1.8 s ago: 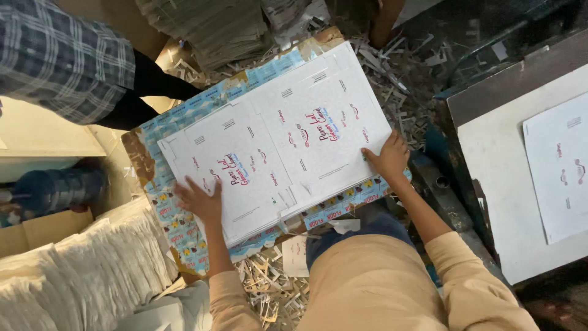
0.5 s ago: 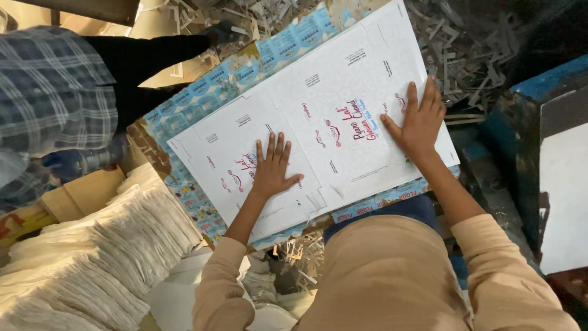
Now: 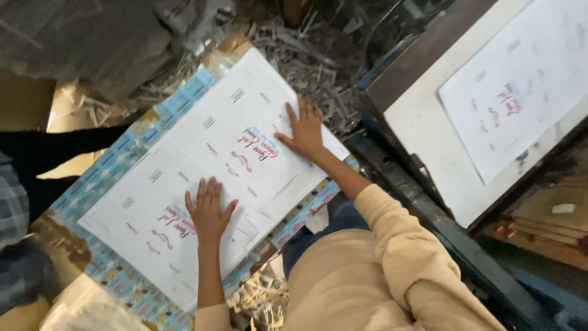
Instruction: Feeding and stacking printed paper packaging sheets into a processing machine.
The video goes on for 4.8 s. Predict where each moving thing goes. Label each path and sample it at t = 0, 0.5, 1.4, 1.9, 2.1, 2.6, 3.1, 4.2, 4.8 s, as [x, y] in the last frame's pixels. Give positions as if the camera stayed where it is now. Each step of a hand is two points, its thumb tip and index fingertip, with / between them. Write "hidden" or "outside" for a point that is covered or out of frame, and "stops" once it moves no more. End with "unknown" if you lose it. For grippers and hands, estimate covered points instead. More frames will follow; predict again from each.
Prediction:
white printed packaging sheet: [533, 74] [533, 74] [533, 74] [533, 74] [533, 74] [533, 74] hidden [584, 100] [297, 137]
left hand: [236, 200]/[216, 182] [235, 209]/[219, 201] [293, 224]/[286, 216] [272, 216]/[268, 225] [273, 217]/[269, 225] [273, 216]/[268, 226] [270, 217]/[267, 222] [484, 139]/[475, 130] [151, 163]/[144, 159]
right hand: [273, 131]/[287, 98] outside [342, 219]/[348, 205] [336, 222]/[340, 207] [341, 217]/[345, 201] [334, 224]/[338, 207] [338, 220]/[343, 206] [380, 229]/[388, 211] [408, 172]/[391, 168]

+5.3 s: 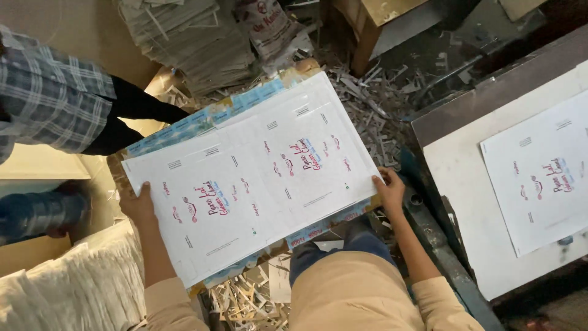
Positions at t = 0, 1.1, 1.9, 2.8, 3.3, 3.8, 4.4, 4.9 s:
white printed packaging sheet: [547, 175] [547, 175] [547, 175] [547, 175] [499, 145] [257, 172] stops
left hand: [147, 183]/[138, 187] [170, 205]/[164, 217] [163, 209]/[153, 216] [534, 275]/[542, 243] [387, 128]/[383, 126] [133, 184]/[132, 187] [150, 183]/[146, 185] [169, 201]/[147, 201]
right hand: [374, 177]/[379, 169] [371, 165]/[374, 164] [380, 162]/[380, 157] [409, 253]/[418, 243] [448, 267]/[432, 255] [376, 180]/[377, 176] [372, 171]/[376, 165] [363, 176]/[372, 169]

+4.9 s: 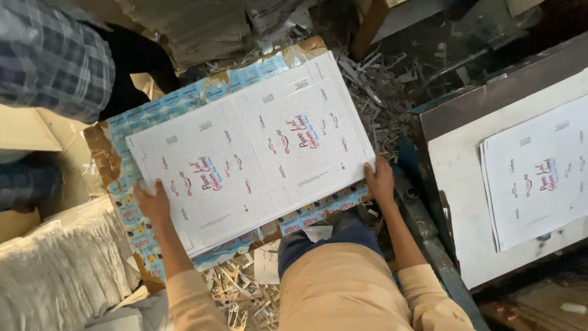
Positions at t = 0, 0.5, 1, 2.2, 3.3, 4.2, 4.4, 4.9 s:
white printed packaging sheet: [544, 173] [544, 173] hidden outside [247, 154] [256, 152] stops
left hand: [158, 181]/[134, 179] [271, 224]/[260, 214] [317, 214]/[312, 196] [483, 160]/[477, 148] [124, 156]/[120, 159] [165, 177]/[137, 172] [225, 194]/[211, 185] [261, 209]/[255, 201]
right hand: [365, 165]/[374, 158] [362, 175]/[381, 156] [378, 213]/[381, 208] [416, 232]/[414, 225] [375, 156]/[379, 152] [362, 178]/[381, 158] [365, 175]/[377, 158] [367, 184]/[381, 169]

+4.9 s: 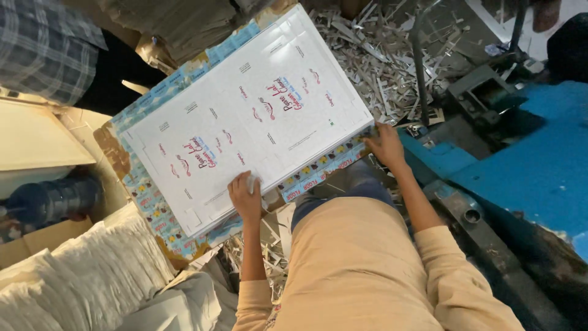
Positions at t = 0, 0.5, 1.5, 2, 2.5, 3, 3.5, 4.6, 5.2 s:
white printed packaging sheet: hidden hidden [548, 98] [548, 98] [548, 98] [548, 98] [548, 98] hidden outside
left hand: [256, 180]/[249, 172] [259, 172]/[247, 173] [269, 170]/[260, 166] [272, 183]/[258, 174] [269, 180]/[259, 172] [262, 177]/[257, 169] [274, 187]/[261, 177] [294, 157]/[284, 153] [517, 121]/[507, 114]
right hand: [365, 140]/[377, 122] [378, 171]/[384, 160] [373, 183]/[380, 171] [357, 187]/[360, 175] [356, 188]/[359, 176] [360, 187]/[364, 176] [359, 187]/[362, 175] [371, 182]/[377, 174] [387, 179]/[396, 167]

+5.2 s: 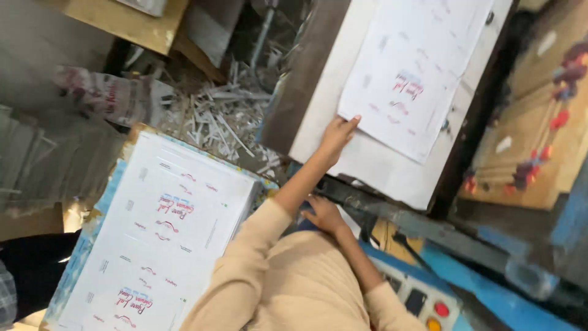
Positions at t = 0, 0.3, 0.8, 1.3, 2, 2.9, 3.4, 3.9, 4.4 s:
white printed packaging sheet: [423, 51] [358, 52] [169, 243] [166, 248] [162, 249] [156, 252] stops
white printed packaging sheet: hidden hidden [379, 64] [379, 64] [379, 64] [379, 64] [379, 64] [379, 64] [334, 68]
left hand: [353, 117]/[349, 110] [276, 106]/[275, 116] outside outside [102, 317]/outside [193, 295]/[188, 295] [191, 286]/[186, 285] [373, 162]/[352, 136] [237, 125]/[227, 120]
right hand: [303, 214]/[305, 198] [320, 198]/[321, 192] [280, 178]/[278, 175] [247, 173]/[248, 165] [239, 175]/[241, 168] [249, 205]/[247, 186] [256, 205]/[253, 187] [291, 217]/[292, 199] [356, 192]/[350, 188]

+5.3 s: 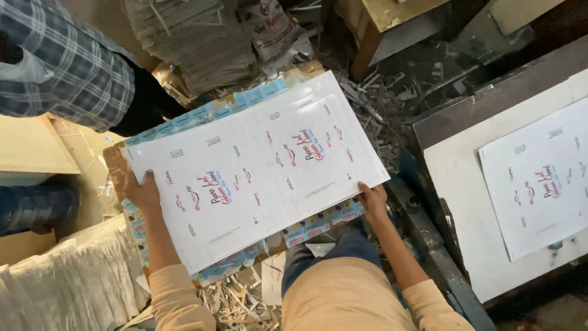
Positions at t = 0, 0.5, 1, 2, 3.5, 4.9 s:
white printed packaging sheet: [544, 180] [544, 180] [544, 180] hidden [327, 169] [258, 170]
left hand: [149, 171]/[139, 167] [161, 175]/[147, 176] [199, 245]/[165, 249] [212, 262]/[173, 242] [204, 140]/[202, 136] [168, 284]/[174, 271]
right hand: [360, 185]/[362, 180] [360, 186]/[358, 199] [370, 183]/[375, 172] [372, 174]/[376, 162] [422, 212]/[416, 206] [383, 179]/[380, 181]

